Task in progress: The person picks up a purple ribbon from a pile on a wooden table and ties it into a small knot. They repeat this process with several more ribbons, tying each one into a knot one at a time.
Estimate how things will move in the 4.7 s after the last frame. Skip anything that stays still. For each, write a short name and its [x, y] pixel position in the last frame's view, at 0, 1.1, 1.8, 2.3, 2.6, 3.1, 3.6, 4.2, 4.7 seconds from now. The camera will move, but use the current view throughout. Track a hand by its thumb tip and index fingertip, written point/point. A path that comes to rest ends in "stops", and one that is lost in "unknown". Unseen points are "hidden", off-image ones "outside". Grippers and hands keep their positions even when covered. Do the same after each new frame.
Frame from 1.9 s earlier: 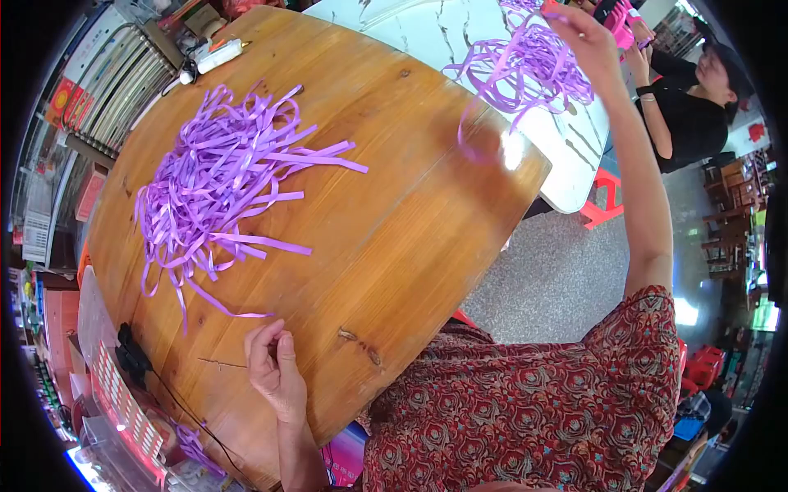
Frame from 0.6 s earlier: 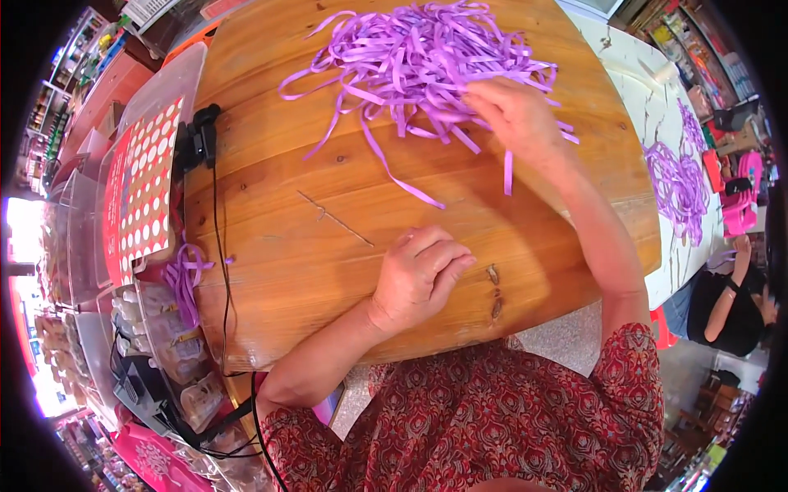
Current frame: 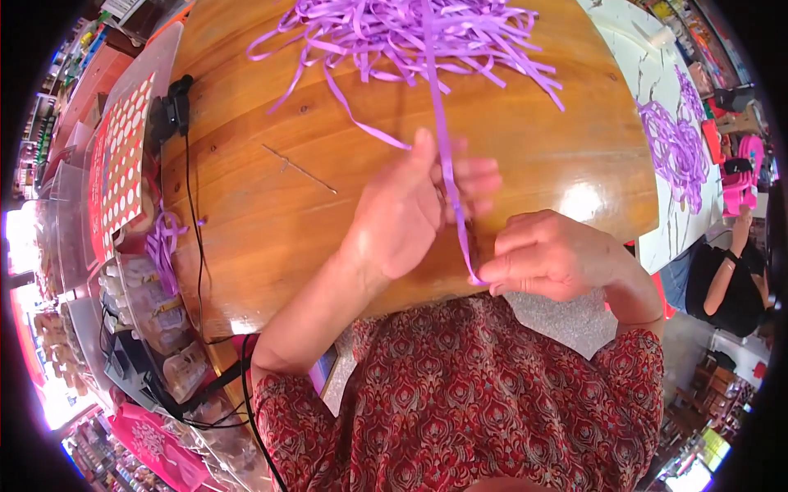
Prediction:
purple ribbon: [443, 141] [359, 192] [384, 187] [376, 189] [372, 188] [350, 192] [336, 172] [315, 193] [314, 176]
left hand: [422, 136]/[470, 151] [523, 199]/[530, 167] [509, 193]/[514, 204] [496, 200]/[500, 200] [489, 198]/[492, 201] [490, 199]/[490, 190] [473, 171]/[475, 162] [462, 193]/[464, 191] [446, 159]/[442, 150]
right hand: [499, 297]/[482, 281] [546, 227]/[537, 210] [522, 224]/[527, 186] [532, 193]/[534, 175] [525, 205]/[521, 170] [530, 224]/[532, 211] [574, 143]/[558, 123] [503, 198]/[496, 181] [488, 169]/[459, 153]

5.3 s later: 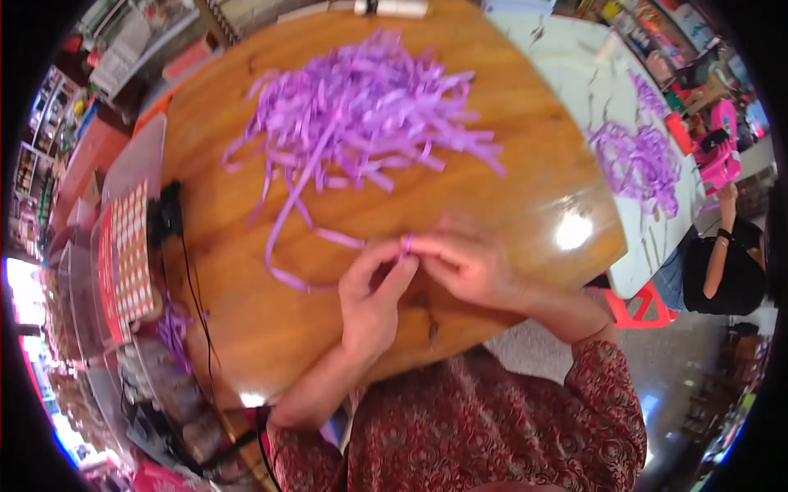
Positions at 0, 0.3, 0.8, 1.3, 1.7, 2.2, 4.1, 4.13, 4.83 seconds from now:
left hand: [409, 261]/[407, 250] [403, 262]/[400, 255] [400, 260]/[402, 257] [403, 261]/[405, 261] [398, 258]/[397, 256] [394, 266]/[398, 256] [398, 270]/[402, 257] [399, 269]/[403, 257] [392, 261]/[395, 250]
right hand: [426, 251]/[411, 238] [415, 261]/[405, 233] [425, 264]/[407, 248] [423, 262]/[409, 246] [415, 261]/[413, 251] [416, 257]/[419, 257] [415, 264]/[404, 250] [418, 265]/[407, 251] [431, 256]/[416, 235]

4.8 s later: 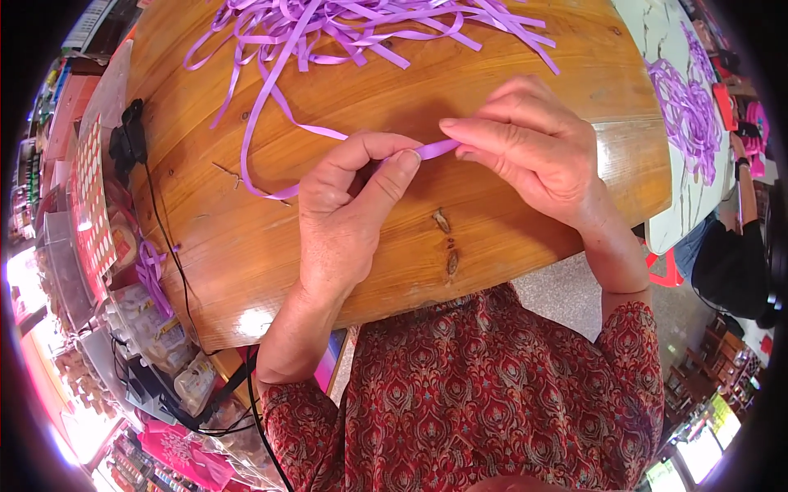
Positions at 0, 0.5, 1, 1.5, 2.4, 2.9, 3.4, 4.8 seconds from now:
purple ribbon: [273, 196] [265, 192] [271, 191] [272, 190] [285, 190] [288, 191] [300, 191] [293, 189]
left hand: [411, 161]/[416, 146] [415, 163]/[412, 145] [428, 165]/[424, 150] [421, 165]/[418, 158] [435, 168]/[431, 159] [433, 169]/[425, 162] [414, 172]/[424, 159] [417, 160]/[419, 148]
right hand: [470, 158]/[453, 126] [480, 215]/[459, 194] [456, 162]/[422, 140] [452, 165]/[441, 135] [469, 155]/[462, 111] [457, 165]/[457, 155] [452, 159]/[449, 157] [450, 153]/[439, 142]

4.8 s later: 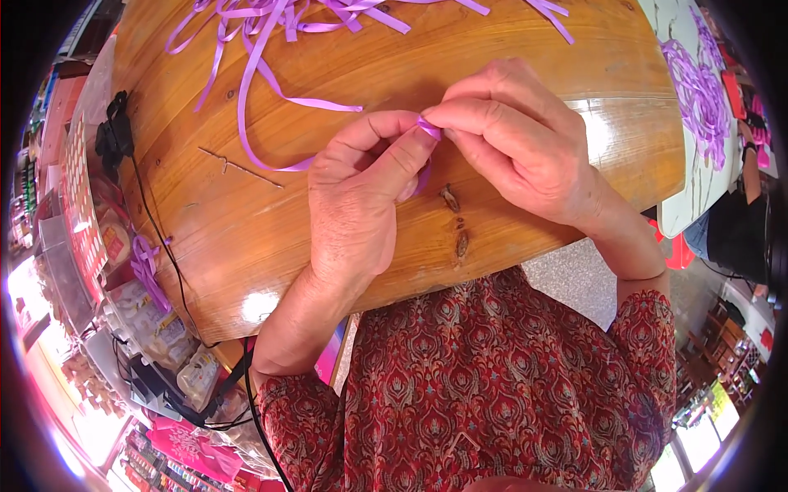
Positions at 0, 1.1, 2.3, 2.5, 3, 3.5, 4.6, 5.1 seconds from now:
left hand: [421, 132]/[423, 119] [434, 141]/[426, 128] [423, 146]/[431, 126] [420, 144]/[437, 114] [446, 155]/[441, 130] [433, 146]/[430, 128] [432, 157]/[433, 138] [425, 149]/[426, 142]
right hand: [458, 125]/[445, 112] [461, 129]/[464, 121] [461, 145]/[454, 125] [462, 148]/[456, 131] [474, 145]/[471, 127] [469, 138]/[444, 93] [469, 152]/[452, 97] [472, 152]/[466, 123]

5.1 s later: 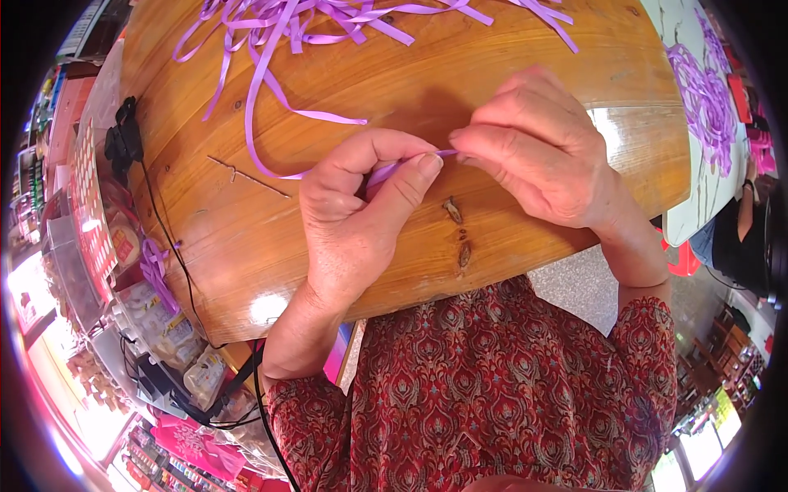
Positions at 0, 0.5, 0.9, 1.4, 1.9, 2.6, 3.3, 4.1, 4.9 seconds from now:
purple ribbon: [277, 176] [262, 178] [268, 183] [250, 152] [280, 124] [354, 83] [403, 180] [380, 182] [395, 164]
left hand: [428, 161]/[429, 153] [408, 150]/[406, 140] [435, 157]/[435, 148] [103, 385]/[218, 399] [127, 169]/[95, 175] [257, 120]/[259, 106] [391, 134]/[391, 115] [373, 127]/[372, 122] [359, 125]/[363, 107]
right hand: [474, 163]/[468, 136] [477, 151]/[464, 108] [485, 152]/[467, 109] [426, 288]/[383, 252] [540, 102]/[531, 78] [507, 80]/[501, 64] [452, 143]/[451, 130] [435, 175]/[420, 170] [405, 133]/[380, 113]

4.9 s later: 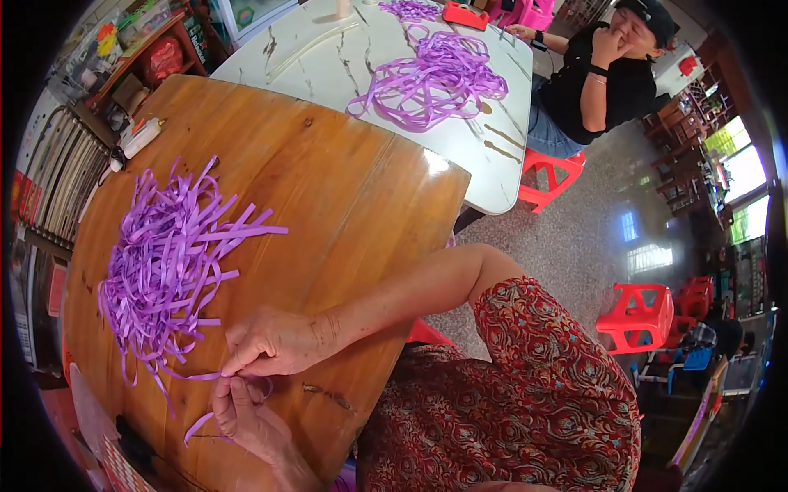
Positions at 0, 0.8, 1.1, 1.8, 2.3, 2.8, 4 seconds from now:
purple ribbon: [264, 389] [230, 439] stops
left hand: [236, 382]/[230, 371] [247, 376]/[247, 369] [260, 369]/[261, 364] [247, 370]/[248, 365] [238, 375]/[237, 367] [248, 366]/[248, 359] [253, 368]/[247, 369]
right hand: [250, 375]/[231, 376] [264, 366]/[246, 366] [274, 360]/[246, 368] [267, 365]/[248, 360] [261, 366]/[249, 362] [268, 356]/[241, 362] [254, 362]/[240, 360]

